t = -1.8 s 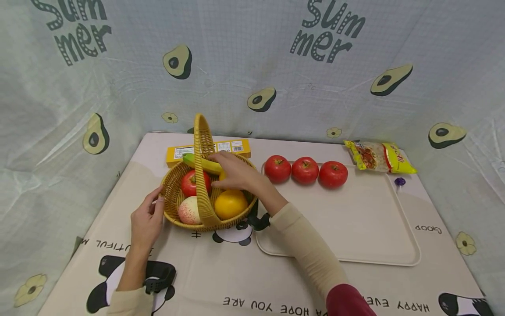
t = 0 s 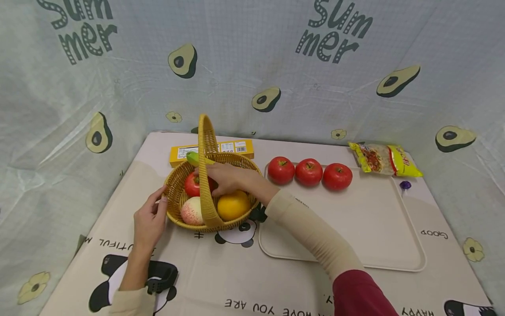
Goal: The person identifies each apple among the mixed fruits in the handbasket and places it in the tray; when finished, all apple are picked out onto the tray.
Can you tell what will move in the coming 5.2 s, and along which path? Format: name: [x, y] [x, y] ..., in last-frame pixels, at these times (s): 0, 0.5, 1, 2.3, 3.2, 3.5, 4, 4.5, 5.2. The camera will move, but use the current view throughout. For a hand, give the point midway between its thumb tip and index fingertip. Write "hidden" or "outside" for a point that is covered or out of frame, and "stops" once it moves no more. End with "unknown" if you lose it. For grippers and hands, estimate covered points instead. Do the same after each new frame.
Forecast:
red apple: [199, 184] [201, 184] [202, 185] [202, 183] [212, 176] [220, 173] [236, 168] [266, 168] [326, 167]
right hand: [199, 184] [199, 184] [195, 186] [195, 186] [205, 176] [211, 174] [232, 167] [261, 169] [322, 166]

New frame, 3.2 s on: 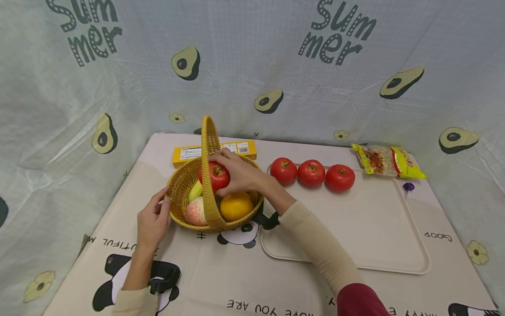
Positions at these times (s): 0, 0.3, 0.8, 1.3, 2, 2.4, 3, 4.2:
red apple: [215, 176] [224, 174] [239, 169] [269, 169] [329, 168] [359, 166] [380, 175] [372, 186]
right hand: [208, 177] [215, 174] [235, 168] [264, 170] [325, 167] [355, 162] [378, 172] [368, 184]

